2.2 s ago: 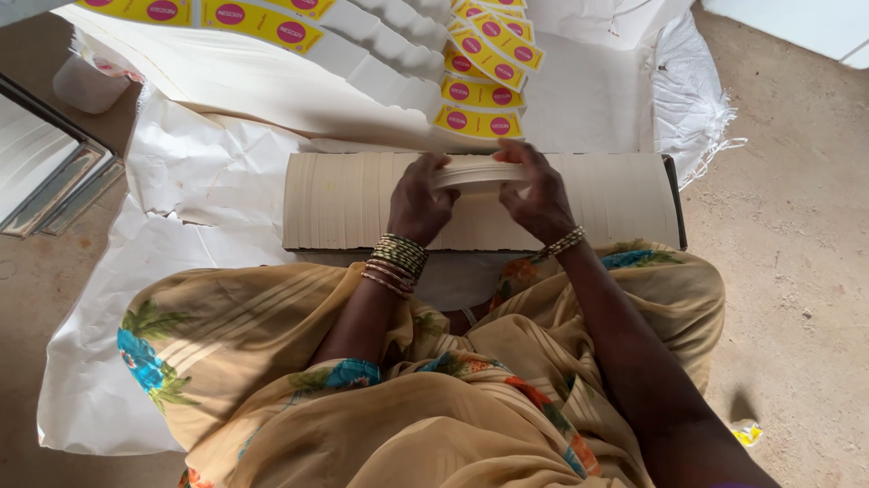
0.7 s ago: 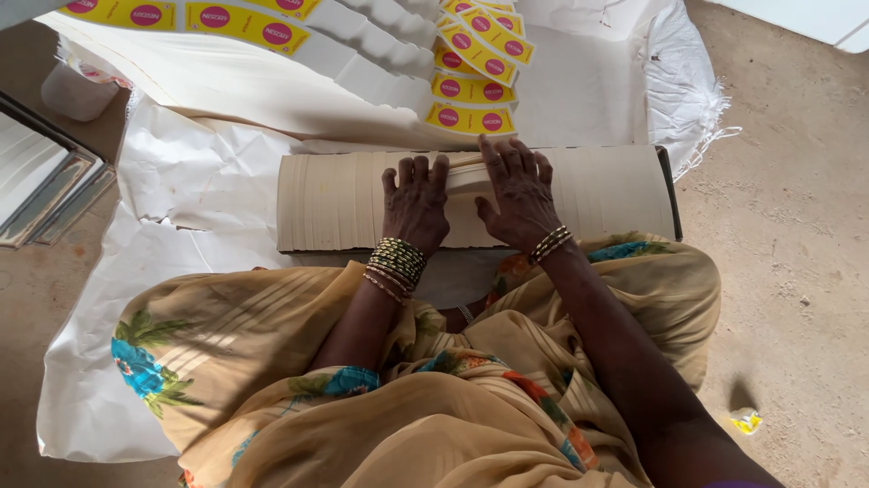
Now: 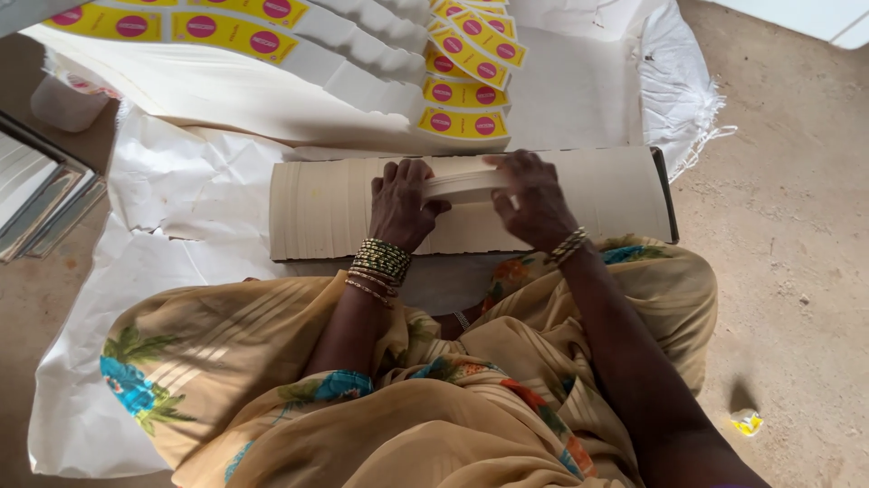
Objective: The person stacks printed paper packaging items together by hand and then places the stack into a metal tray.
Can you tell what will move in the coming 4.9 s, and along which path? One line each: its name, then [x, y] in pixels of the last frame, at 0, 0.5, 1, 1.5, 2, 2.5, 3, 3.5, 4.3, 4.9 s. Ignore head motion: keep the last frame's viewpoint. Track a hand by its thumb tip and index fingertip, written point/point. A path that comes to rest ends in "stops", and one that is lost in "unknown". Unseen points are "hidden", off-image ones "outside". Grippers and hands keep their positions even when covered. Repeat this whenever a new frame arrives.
small stack of printed paper blanks: [462, 182] [462, 181] [469, 175] [461, 182] [466, 183] [457, 185] [458, 179] [464, 183] [487, 176] [599, 158]
left hand: [447, 206]/[429, 177] [441, 208]/[432, 175] [448, 192]/[429, 169] [433, 205]/[422, 176] [425, 206]/[425, 177] [429, 210]/[424, 180] [455, 195]/[442, 165] [434, 203]/[427, 179] [466, 186]/[460, 164] [580, 161]/[591, 134]
right hand: [497, 197]/[489, 157] [482, 207]/[495, 138] [488, 199]/[498, 170] [487, 200]/[489, 162] [546, 163]/[524, 137] [469, 207]/[475, 167] [468, 203]/[478, 172] [492, 199]/[499, 173] [512, 199]/[527, 175] [605, 189]/[619, 182]

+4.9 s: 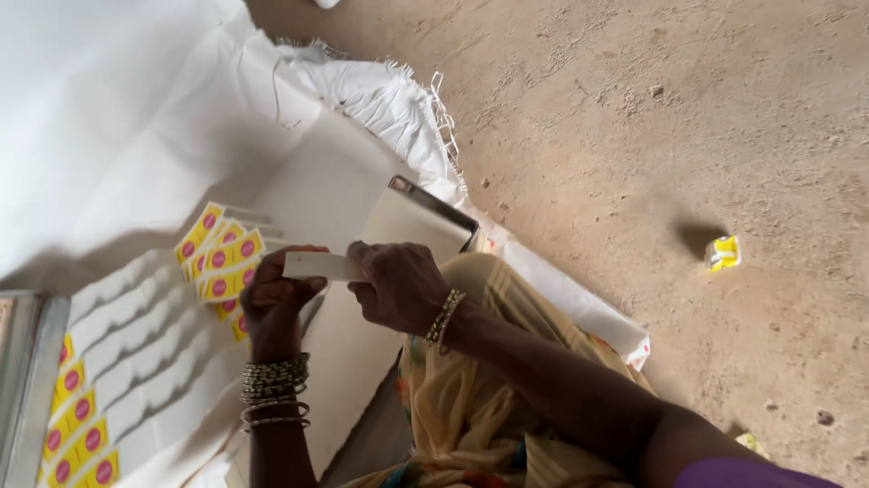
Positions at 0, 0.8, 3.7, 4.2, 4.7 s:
small stack of printed paper blanks: [326, 267] [316, 247] [426, 170] [425, 168] hidden
right hand: [352, 285]/[358, 265] [370, 187]/[362, 210] [450, 166]/[464, 145] [364, 110]/[339, 76] [386, 161]/[373, 147]

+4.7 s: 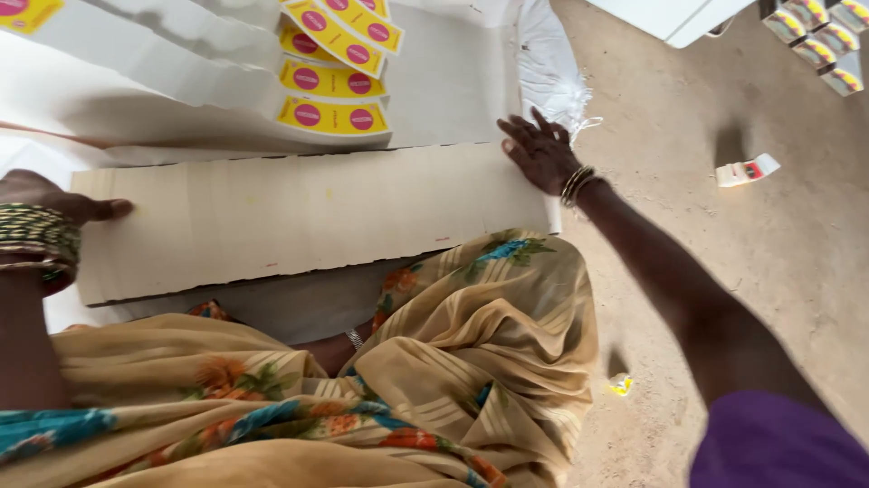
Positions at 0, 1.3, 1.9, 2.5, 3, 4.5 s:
metal tray filled with paper blanks: [319, 217] [387, 187] [287, 172] [341, 194] [274, 196] [226, 210]
left hand: [120, 212]/[40, 213] [183, 187]/[109, 187] outside [3, 252]/outside [5, 257]/outside [29, 237]/outside
right hand: [513, 143]/[510, 124] [552, 144]/[573, 175] [475, 163]/[497, 159] [473, 186]/[505, 188] [471, 168]/[510, 166] [389, 160]/[388, 147]

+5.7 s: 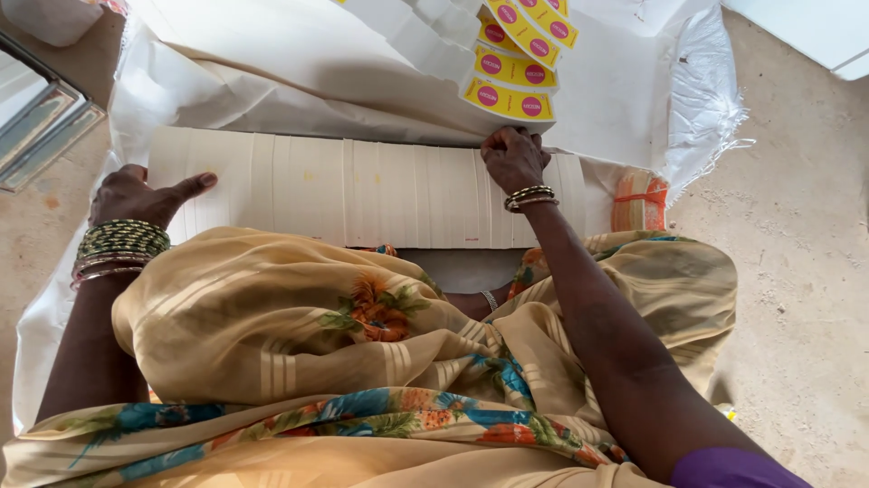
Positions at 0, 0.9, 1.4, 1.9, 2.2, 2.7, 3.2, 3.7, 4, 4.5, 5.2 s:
left hand: [214, 185]/[149, 195] [210, 184]/[148, 192] [209, 183]/[141, 184] [206, 184]/[135, 187] [206, 181]/[137, 184] [207, 184]/[139, 188] [208, 183]/[133, 181] [211, 183]/[141, 183] [213, 180]/[142, 179] [208, 180]/[132, 170] [198, 178]/[122, 164]
right hand: [484, 153]/[487, 150] [477, 144]/[481, 141] [479, 152]/[481, 145] [479, 160]/[477, 150] [477, 157]/[480, 147] [470, 153]/[473, 148] [462, 154]/[461, 145] [457, 157]/[465, 148] [427, 153]/[433, 141] [408, 153]/[414, 144] [324, 143]/[340, 141]

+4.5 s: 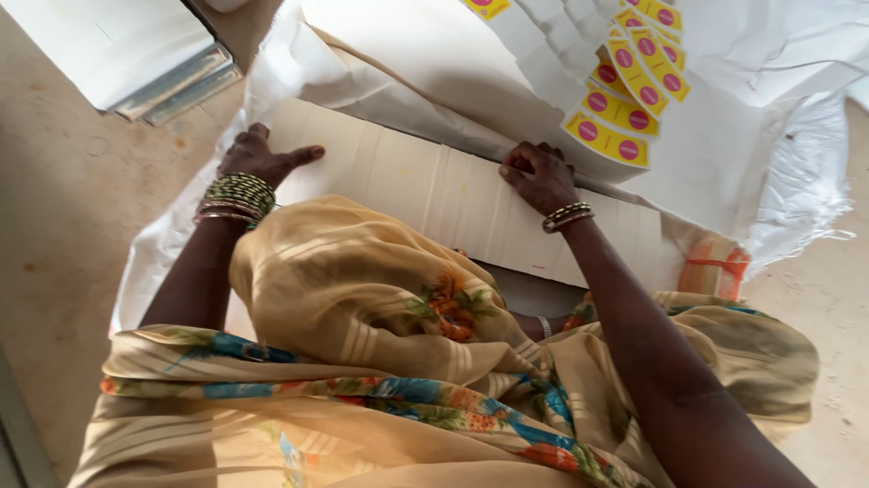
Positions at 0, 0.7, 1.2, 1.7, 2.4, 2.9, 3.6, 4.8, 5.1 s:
metal tray filled with paper blanks: [459, 201] [459, 201] [459, 201] [459, 201] [459, 201] [459, 201] [459, 201] [516, 221] [474, 224]
left hand: [323, 154]/[261, 130] [317, 149]/[256, 123] [316, 149]/[254, 122] [355, 141]/[329, 74] [394, 189]/[391, 142] [368, 171]/[359, 130] [320, 147]/[294, 112] [314, 123]/[255, 85] [288, 143]/[226, 120]
right hand: [502, 173]/[509, 166] [428, 145]/[442, 146] [433, 148]/[444, 149] [415, 182]/[443, 129] [498, 213]/[520, 175] [552, 233]/[578, 194] [557, 210]/[566, 199] [597, 165]/[611, 177] [614, 180]/[619, 188]

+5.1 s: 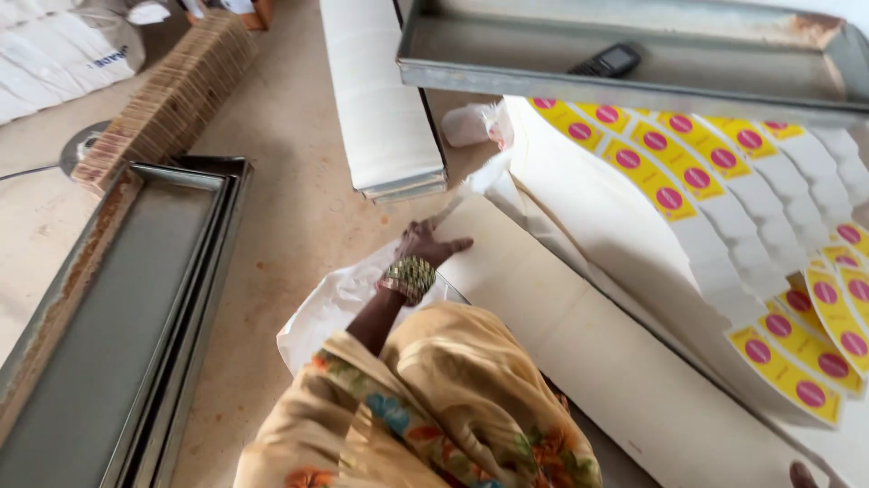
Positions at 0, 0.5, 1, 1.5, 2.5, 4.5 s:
metal tray filled with paper blanks: [611, 359] [586, 341] [517, 259] [478, 215] [407, 138] [404, 71]
left hand: [471, 241]/[436, 214] [451, 250]/[425, 241] [344, 112]/[323, 109] [345, 75]/[324, 74] [376, 102]/[325, 93] [188, 233]/[187, 241]

